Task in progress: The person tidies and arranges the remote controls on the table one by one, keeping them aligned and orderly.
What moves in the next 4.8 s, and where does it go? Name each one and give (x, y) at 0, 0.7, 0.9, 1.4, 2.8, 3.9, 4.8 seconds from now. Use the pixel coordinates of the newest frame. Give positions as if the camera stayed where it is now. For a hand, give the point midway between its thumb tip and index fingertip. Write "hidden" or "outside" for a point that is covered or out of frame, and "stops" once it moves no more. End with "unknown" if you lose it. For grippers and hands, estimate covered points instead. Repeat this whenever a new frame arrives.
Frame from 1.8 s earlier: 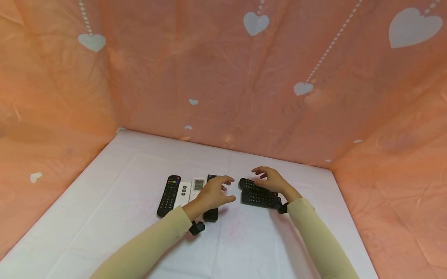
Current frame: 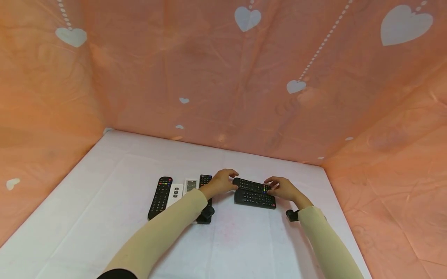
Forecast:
black remote with rounded ends and colored buttons: (251, 185) (251, 184) (252, 184) (252, 185) (247, 184) (245, 182) (242, 181)
right hand: (263, 189) (263, 189) (263, 189) (263, 189) (260, 186) (260, 180) (258, 175)

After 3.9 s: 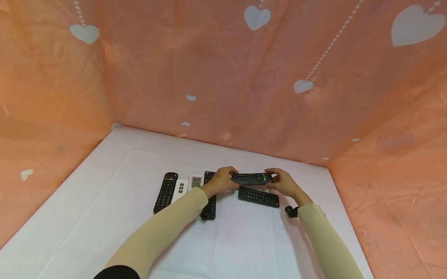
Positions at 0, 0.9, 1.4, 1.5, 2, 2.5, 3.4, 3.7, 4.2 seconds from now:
black remote with rounded ends and colored buttons: (252, 179) (250, 177) (248, 178) (248, 177) (246, 178) (239, 180) (226, 187) (224, 189) (222, 190)
left hand: (236, 180) (236, 184) (235, 185) (235, 186) (233, 188) (229, 192) (219, 201) stops
right hand: (264, 179) (262, 174) (260, 173) (259, 173) (255, 169) (248, 170) (231, 172) (227, 173) (224, 174)

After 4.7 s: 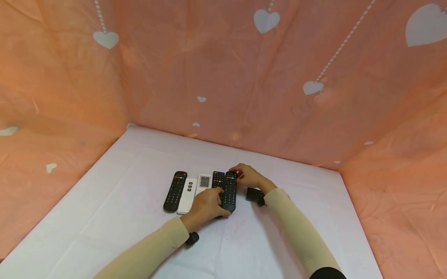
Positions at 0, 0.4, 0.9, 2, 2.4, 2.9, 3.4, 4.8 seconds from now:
left hand: (224, 204) (225, 204) (226, 205) (251, 192) (255, 194) (253, 196) (253, 196) (249, 195)
right hand: (231, 176) (230, 177) (228, 179) (263, 182) (273, 192) (274, 202) (275, 204) (273, 194)

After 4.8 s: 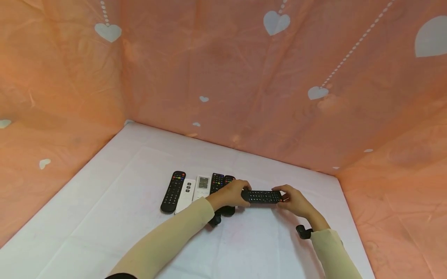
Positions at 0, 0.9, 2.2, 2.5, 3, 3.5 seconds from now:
black rectangular remote: (262, 197) (257, 197) (254, 199) (250, 197) (247, 196) (244, 198)
left hand: (248, 199) (245, 203) (242, 208) (238, 207) (239, 207) (235, 209)
right hand: (273, 198) (269, 192) (263, 189) (258, 186) (249, 181) (243, 183)

